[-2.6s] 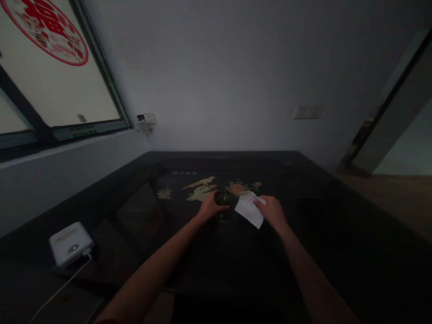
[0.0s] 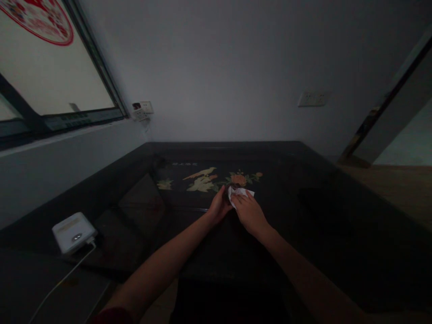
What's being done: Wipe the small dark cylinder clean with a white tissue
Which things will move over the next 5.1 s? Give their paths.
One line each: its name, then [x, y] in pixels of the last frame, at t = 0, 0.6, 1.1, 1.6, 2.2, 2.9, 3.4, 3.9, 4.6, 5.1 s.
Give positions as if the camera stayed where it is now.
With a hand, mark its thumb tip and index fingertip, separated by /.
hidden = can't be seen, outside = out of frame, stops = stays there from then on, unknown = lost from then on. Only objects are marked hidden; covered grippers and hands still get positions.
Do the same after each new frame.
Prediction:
white tissue: [240, 193] [236, 197] [236, 198] [240, 197] [234, 197] [237, 198] [234, 199] [240, 198] [233, 200] [239, 199]
right hand: [236, 205]/[229, 198] [234, 206]/[226, 203] [233, 200]/[229, 196] [237, 207]/[231, 202] [232, 204]/[227, 201] [235, 209]/[229, 205] [231, 213]/[228, 204] [238, 209]/[233, 202] [227, 213]/[226, 207] [237, 209]/[232, 201]

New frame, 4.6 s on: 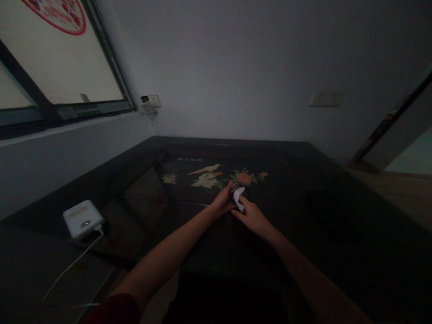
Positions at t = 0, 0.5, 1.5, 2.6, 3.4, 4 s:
right hand: [232, 211]/[232, 204] [242, 207]/[237, 199] [239, 210]/[236, 206] [242, 212]/[234, 206] [239, 206]/[230, 198] [242, 207]/[236, 205]

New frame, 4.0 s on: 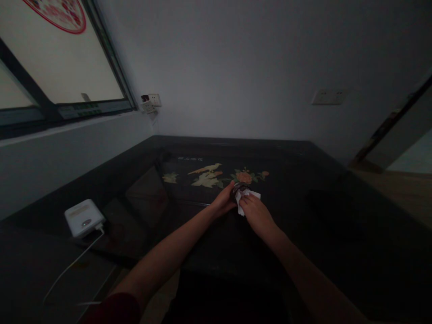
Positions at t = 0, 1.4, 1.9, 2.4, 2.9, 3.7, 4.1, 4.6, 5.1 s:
white tissue: [244, 197] [241, 199] [241, 200] [240, 198] [244, 200] [242, 196] [244, 198] [250, 188] [243, 193]
left hand: [234, 183]/[244, 188] [234, 182]/[244, 187] [235, 182]/[244, 187] [235, 182]/[244, 187] [235, 182]/[244, 188] [235, 182]/[244, 186] [235, 183]/[244, 189] [243, 194]/[246, 183] [234, 181]/[245, 183]
right hand: [244, 206]/[237, 203] [246, 209]/[233, 205] [246, 208]/[235, 206] [244, 208]/[233, 205] [246, 208]/[236, 206] [240, 201]/[234, 200] [247, 206]/[237, 207] [251, 194]/[244, 193] [243, 199]/[237, 200]

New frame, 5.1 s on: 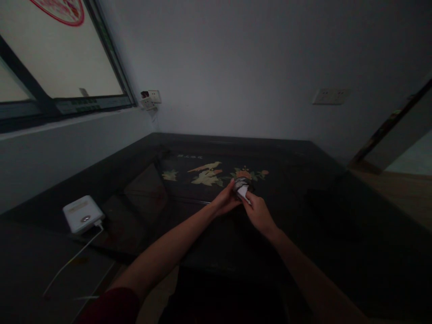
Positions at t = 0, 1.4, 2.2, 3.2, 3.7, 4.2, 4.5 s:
white tissue: [243, 192] [247, 190] [238, 191] [241, 200] [241, 196] [241, 201] [240, 196]
right hand: [242, 198]/[237, 199] [245, 193]/[240, 188] [239, 201]/[233, 199] [247, 206]/[237, 206] [239, 201]/[232, 197] [242, 204]/[235, 204] [240, 203]/[231, 199]

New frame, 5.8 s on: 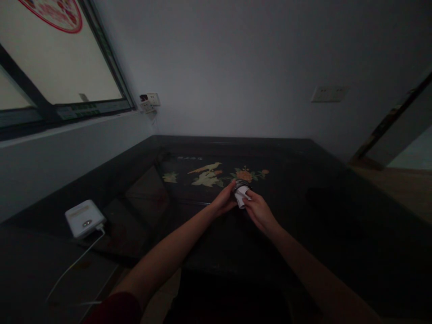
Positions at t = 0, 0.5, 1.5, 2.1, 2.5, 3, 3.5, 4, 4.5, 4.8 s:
right hand: [241, 198]/[233, 190] [243, 203]/[234, 200] [244, 205]/[234, 203] [245, 206]/[235, 207] [240, 199]/[234, 195] [241, 203]/[235, 202] [241, 199]/[233, 194] [244, 205]/[236, 204] [245, 205]/[234, 201] [241, 199]/[234, 191]

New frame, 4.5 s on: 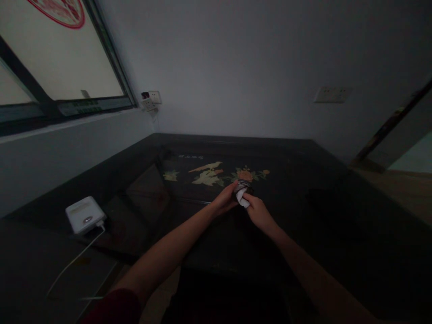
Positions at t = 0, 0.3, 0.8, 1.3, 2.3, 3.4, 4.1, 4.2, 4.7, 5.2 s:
right hand: [246, 205]/[235, 201] [242, 199]/[235, 191] [244, 205]/[236, 203] [241, 200]/[234, 192] [245, 204]/[234, 202] [246, 205]/[234, 203] [243, 205]/[236, 203] [244, 205]/[236, 205] [242, 199]/[234, 194] [244, 205]/[236, 204]

